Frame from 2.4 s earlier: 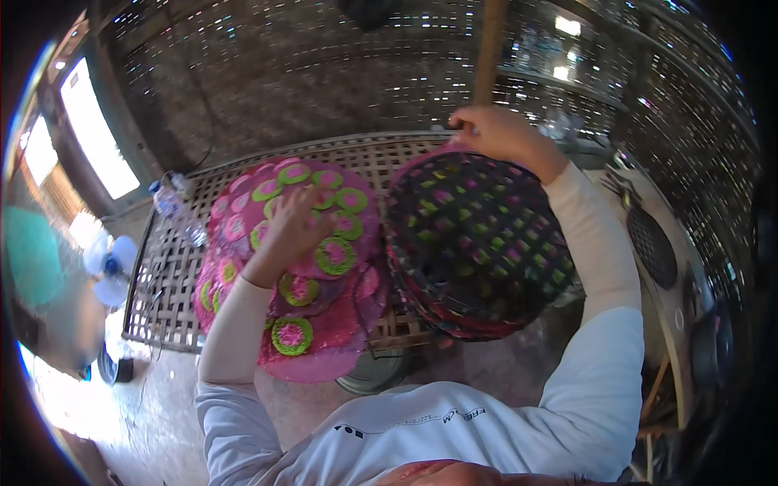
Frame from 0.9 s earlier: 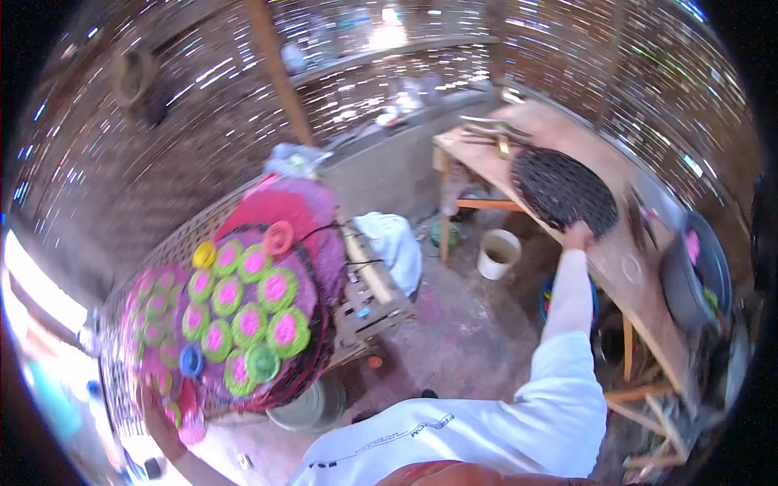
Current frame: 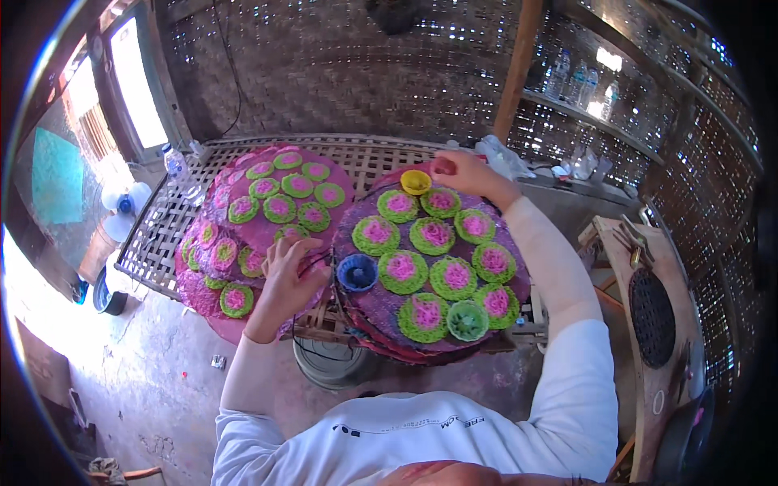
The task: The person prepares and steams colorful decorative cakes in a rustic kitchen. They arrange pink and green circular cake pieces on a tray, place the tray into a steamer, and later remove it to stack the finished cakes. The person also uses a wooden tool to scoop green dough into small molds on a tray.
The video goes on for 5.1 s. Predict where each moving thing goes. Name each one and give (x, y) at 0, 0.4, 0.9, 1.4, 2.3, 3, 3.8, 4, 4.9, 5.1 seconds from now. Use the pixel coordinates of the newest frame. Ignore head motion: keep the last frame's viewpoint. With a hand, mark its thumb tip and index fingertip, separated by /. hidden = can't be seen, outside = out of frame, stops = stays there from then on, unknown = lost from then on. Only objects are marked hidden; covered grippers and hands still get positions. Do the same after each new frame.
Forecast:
black woven bamboo tray: hidden hidden hidden hidden hidden (420, 271) (429, 262) (451, 244) (652, 317) (652, 317)
purple mesh sheet with cakes: (432, 267) (432, 267) (421, 257) (417, 259) (443, 258) (283, 184) stops
small orange plastic mold: (442, 168) (371, 194) (451, 302) (540, 294) (539, 308) stops
small yellow plastic mold: (416, 182) (355, 204) hidden hidden hidden hidden hidden hidden hidden hidden
left hand: (327, 276)/(320, 244) (322, 265)/(314, 240) (329, 225)/(326, 216) (338, 221)/(331, 219) (360, 220)/(350, 215) (233, 132)/(218, 114) (324, 243)/(326, 233) (302, 246)/(297, 215) (394, 286)/(382, 248) (410, 309)/(402, 263)
right hand: (438, 181)/(440, 165) (367, 219)/(362, 198) (449, 331)/(426, 283) (529, 309)/(539, 277) (516, 223)/(522, 219) (378, 125)/(382, 118) (523, 259)/(521, 262) (543, 239)/(533, 235) (617, 283)/(619, 274) (512, 283)/(509, 247)

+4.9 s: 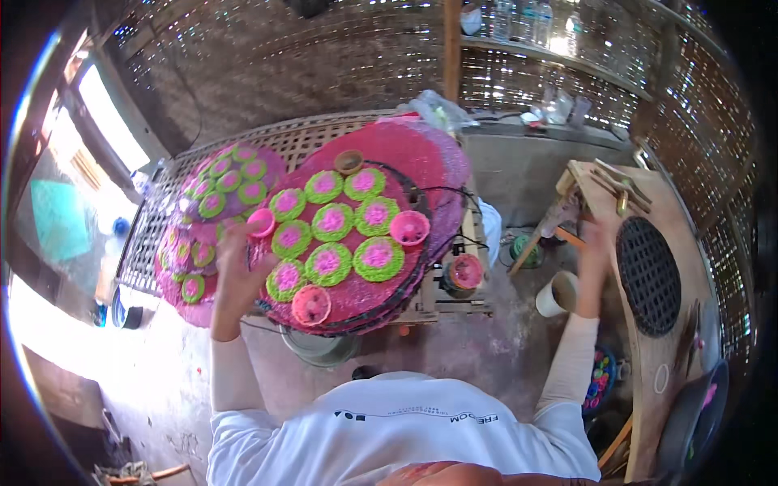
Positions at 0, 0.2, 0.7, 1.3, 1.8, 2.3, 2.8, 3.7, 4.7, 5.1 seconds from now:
red mesh sheet with cakes: (338, 241) (338, 241) (338, 241) (338, 241) (330, 244) (334, 244) (336, 247) (339, 245) (217, 193) (204, 226)
small pink plastic mold: (410, 227) (406, 227) (347, 158) (256, 222) (393, 248) (467, 263) (458, 253) hidden hidden hidden
left hand: (275, 260)/(259, 227) (291, 281)/(276, 238) (238, 283)/(223, 258) (246, 250)/(238, 236) (259, 230)/(256, 222) (256, 230)/(255, 225) (257, 228)/(256, 224) (258, 226)/(249, 225) (141, 195)/(136, 191) (210, 240)/(200, 224)
right hand: (584, 234)/(587, 223) (416, 245)/(403, 205) (347, 175)/(341, 151) (268, 249)/(245, 222) (393, 276)/(385, 227) (457, 287)/(465, 236) (455, 285)/(444, 227) (423, 220)/(430, 212) (253, 131)/(260, 124) (325, 170)/(336, 161)

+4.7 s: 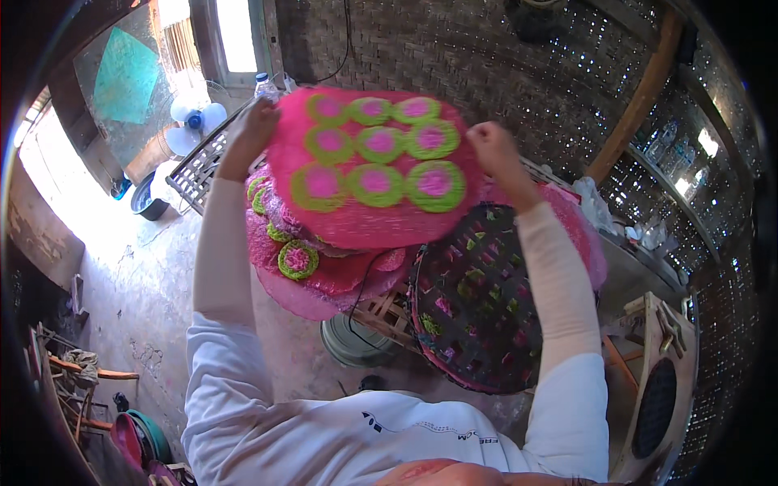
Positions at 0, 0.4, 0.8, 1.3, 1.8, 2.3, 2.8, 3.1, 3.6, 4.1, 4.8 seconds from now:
black woven bamboo tray: (480, 298) (495, 295) (494, 294) (491, 256) (654, 297) (664, 405) stops
red mesh sheet with cakes: (374, 164) (337, 195) stops
small brown plastic mold: hidden hidden hidden hidden (581, 293) (581, 293) (562, 269) (529, 207) (430, 242) (492, 261) (523, 352)
left hand: (281, 111)/(272, 102) (359, 219)/(350, 192) (409, 253)/(399, 239) (401, 191)/(398, 190) (454, 201)/(454, 179) (421, 257)/(417, 236) (416, 284)/(410, 251) (374, 294)/(368, 264) (379, 295)/(374, 268) (409, 240)/(405, 221) (429, 257)/(422, 238)
right hand: (473, 135)/(478, 131) (527, 224)/(534, 218) (577, 296)/(582, 301) (568, 269)/(569, 267) (678, 356)/(675, 347) (667, 405)/(668, 408) (552, 282)/(555, 267) (518, 216)/(522, 197) (430, 263)/(422, 226) (474, 281)/(479, 235) (514, 372)/(511, 327)

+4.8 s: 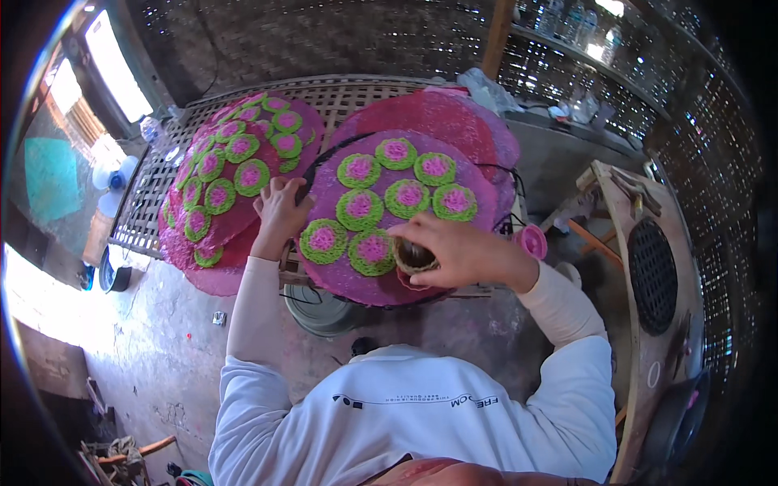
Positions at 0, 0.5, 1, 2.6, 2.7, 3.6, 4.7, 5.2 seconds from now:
black woven bamboo tray: hidden hidden hidden (387, 216) (389, 217) (664, 219) (650, 275) (650, 275)
pink mesh sheet with cakes: (395, 216) (386, 216) (392, 214) (268, 132) stops
small brown plastic mold: (413, 253) (496, 209) (488, 133) (494, 136) stops
small orange plastic mold: hidden hidden hidden hidden hidden (435, 150) (426, 148) (328, 168)
left hand: (312, 198)/(301, 183) (317, 200)/(305, 192) (317, 201)/(309, 189) (301, 242)/(287, 223) (301, 241)/(289, 224) (292, 209)/(277, 192) (276, 271)/(257, 246) (271, 267)/(255, 244)
right hand: (417, 278)/(393, 231) (482, 231)/(489, 183) (480, 139)/(491, 117) (466, 173)/(478, 172) (467, 173)/(480, 173) (674, 277)/(675, 270) (427, 160)/(423, 151) (332, 183)/(323, 158)

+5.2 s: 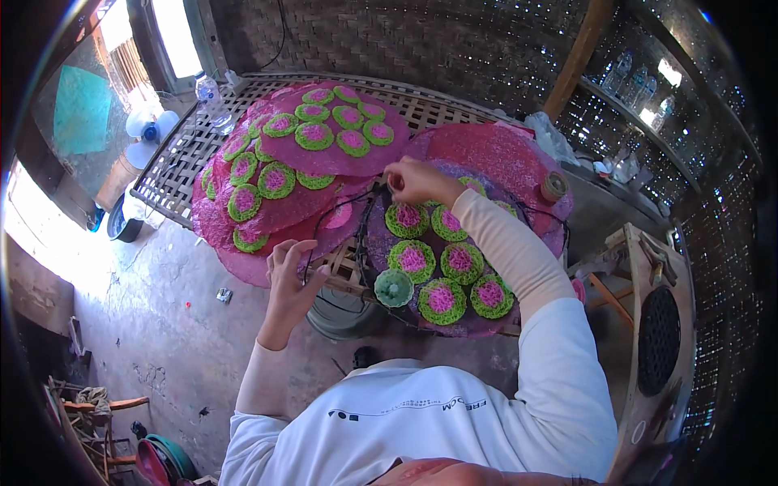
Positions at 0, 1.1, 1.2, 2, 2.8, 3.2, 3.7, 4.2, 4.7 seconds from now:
purple mesh sheet with cakes: (447, 249) (447, 249) (447, 249) (451, 249) (448, 247) (455, 248) (451, 248) (451, 206) (280, 174)
small orange plastic mold: (395, 181) (515, 272) (515, 269) (506, 170) (516, 163) stops
round green and pink cake: (501, 246) (501, 246) (501, 246) (501, 246) (503, 228) (493, 255) (493, 255) hidden hidden
left hand: (325, 272)/(312, 244) (374, 208)/(370, 193) (373, 209)/(369, 195) (380, 207)/(374, 201) (375, 207)/(369, 199) (378, 209)/(370, 196) (386, 198)/(380, 190) (372, 126)/(369, 121) (204, 156)/(191, 140)
right hand: (395, 197)/(389, 169) (507, 291)/(512, 249) (506, 288)/(513, 252) (504, 185)/(505, 168) (516, 223)/(515, 214) (539, 263)/(540, 253) (526, 272)/(538, 267) (543, 170)/(548, 173) (407, 163)/(415, 160)

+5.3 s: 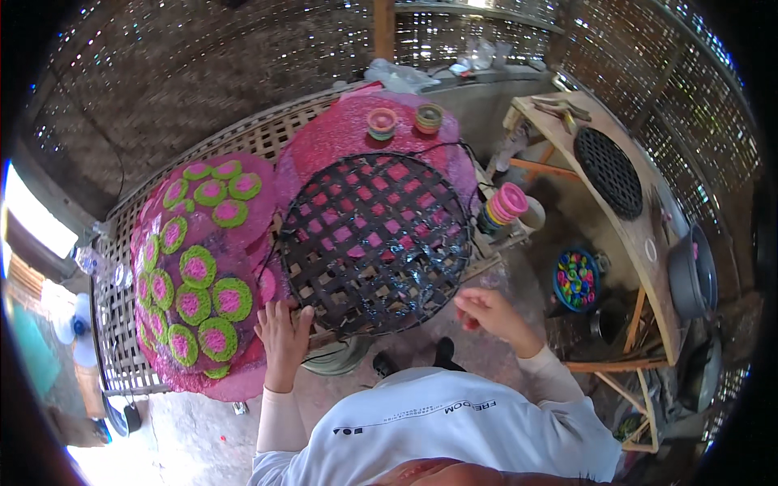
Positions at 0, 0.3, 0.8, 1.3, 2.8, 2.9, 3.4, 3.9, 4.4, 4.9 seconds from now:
black woven bamboo tray: (608, 173) (608, 173) (608, 173) (608, 173) (613, 172) (620, 168) (660, 173) (666, 166) stops
black woven tray with cord handles: (374, 243) (379, 223) (436, 146) (605, 78) (577, 29) (580, 28) (616, 89) (644, 115) (640, 130) (639, 166)
left hand: (310, 313)/(290, 307) (287, 282)/(292, 283) (307, 227)/(312, 225) (620, 35)/(618, 61) (557, 26)/(560, 27) (567, 27)/(569, 27) (597, 71)/(598, 76) (616, 90)/(620, 97) (606, 109)/(610, 117) (597, 146)/(597, 156)
right hand: (458, 300)/(458, 309) (455, 250)/(453, 245) (562, 136)/(548, 141) (687, 124)/(679, 122) (640, 198)/(636, 195) (648, 195)/(644, 192) (666, 190)/(664, 189) (673, 170)/(654, 161) (690, 173)/(681, 166) (680, 225)/(676, 226)

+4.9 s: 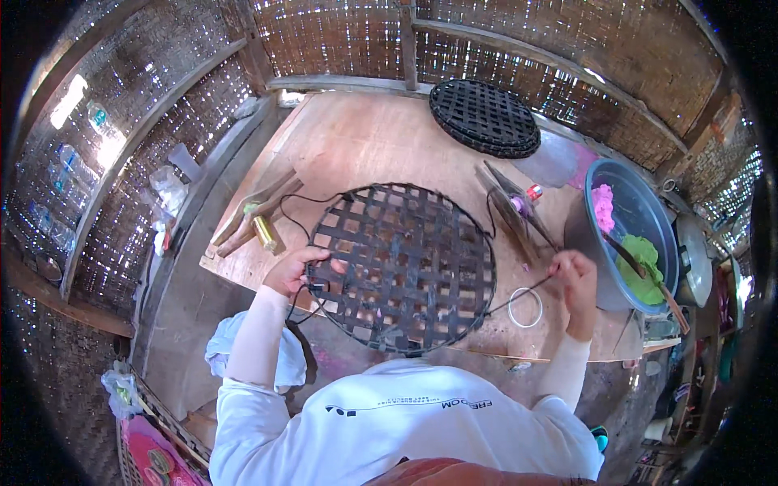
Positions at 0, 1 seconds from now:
black woven tray with cord handles: (402, 267) (337, 326)
left hand: (322, 249)/(337, 256) (163, 467)/(140, 458)
right hand: (564, 257)/(557, 259) (210, 406)/(190, 400)

